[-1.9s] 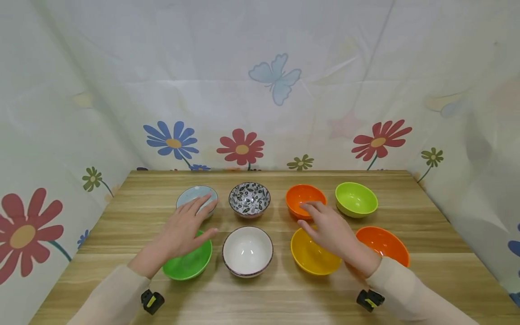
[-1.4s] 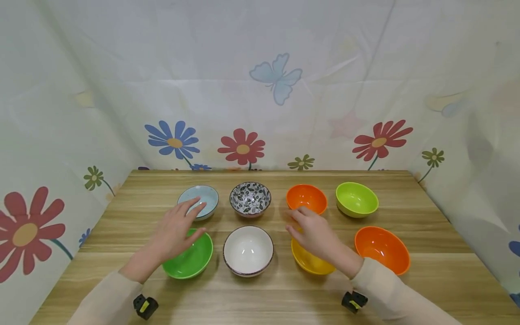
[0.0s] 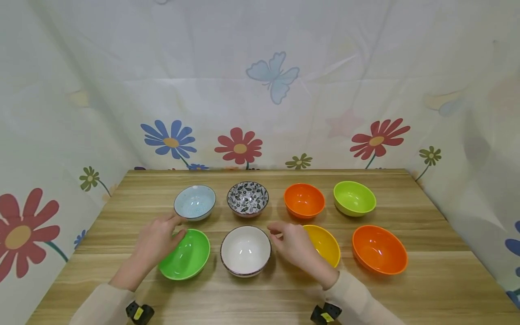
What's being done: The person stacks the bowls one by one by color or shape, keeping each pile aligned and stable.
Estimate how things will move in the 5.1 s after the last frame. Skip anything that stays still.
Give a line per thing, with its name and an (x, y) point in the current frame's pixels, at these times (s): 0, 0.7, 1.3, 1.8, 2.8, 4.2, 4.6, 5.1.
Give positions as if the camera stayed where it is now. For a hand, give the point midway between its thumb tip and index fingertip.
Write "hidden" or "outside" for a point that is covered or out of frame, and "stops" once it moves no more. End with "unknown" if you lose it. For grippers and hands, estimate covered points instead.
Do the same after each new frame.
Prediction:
green plastic bowl: (184, 255) (184, 255) (184, 254) (184, 255) (187, 246) (221, 232) (235, 236) (241, 241)
left hand: (192, 225) (192, 228) (191, 231) (189, 230) (190, 222) (224, 208) (236, 211) (242, 216)

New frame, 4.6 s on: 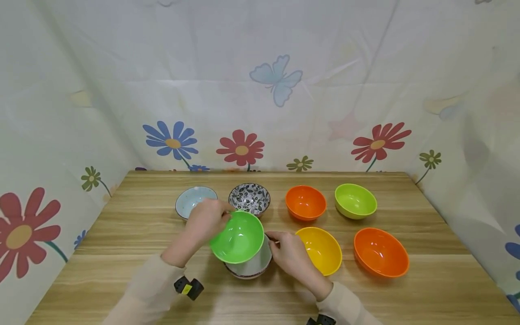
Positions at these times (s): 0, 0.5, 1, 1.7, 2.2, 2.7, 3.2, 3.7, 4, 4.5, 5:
green plastic bowl: (237, 237) (243, 242) (245, 246) stops
left hand: (238, 212) (244, 218) (247, 221) (248, 223) (249, 224) (250, 224) (248, 220) (236, 223) (233, 227) (234, 231) (235, 233)

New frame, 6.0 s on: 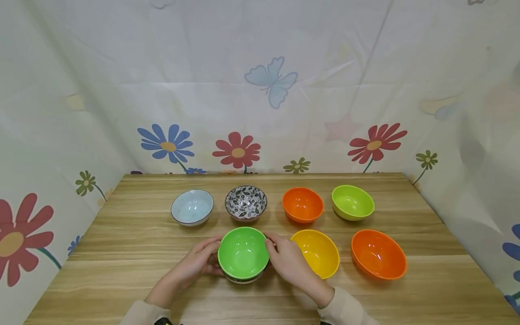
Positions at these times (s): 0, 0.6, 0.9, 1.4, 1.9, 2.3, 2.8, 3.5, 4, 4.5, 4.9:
right hand: (268, 233) (267, 232) (270, 231) (275, 234) (291, 229) (304, 226) (312, 229) (320, 231) (325, 233) (327, 236) (328, 236)

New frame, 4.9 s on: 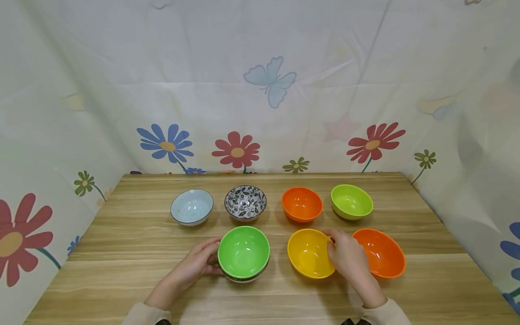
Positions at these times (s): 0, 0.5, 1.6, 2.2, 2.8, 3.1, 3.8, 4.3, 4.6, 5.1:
yellow plastic bowl: (313, 254) (313, 253) (308, 246) (302, 242) (292, 237) (287, 235) (277, 231) (270, 230) (262, 233) (251, 237)
right hand: (328, 235) (328, 236) (325, 228) (318, 222) (309, 215) (304, 214) (296, 209) (289, 207) (281, 209) (272, 214)

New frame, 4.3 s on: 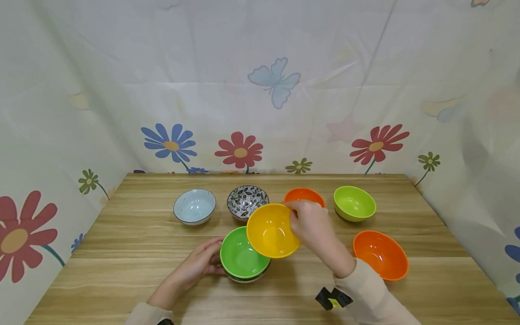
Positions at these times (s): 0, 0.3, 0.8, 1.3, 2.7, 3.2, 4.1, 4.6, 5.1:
yellow plastic bowl: (274, 230) (266, 233) (255, 238) (249, 245) (245, 249) stops
right hand: (292, 208) (284, 209) (275, 215) (267, 222) (263, 224) stops

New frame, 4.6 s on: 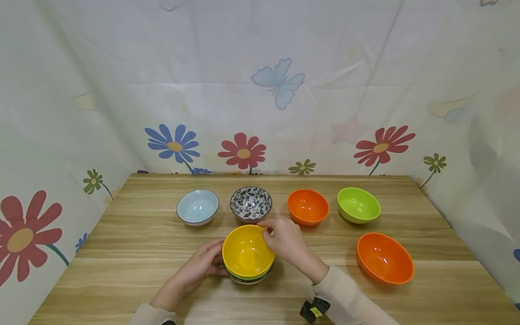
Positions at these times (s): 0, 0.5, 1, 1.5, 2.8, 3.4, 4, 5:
right hand: (265, 227) (265, 228) (270, 231) (280, 237) (338, 245) (363, 241) (379, 236) (393, 237)

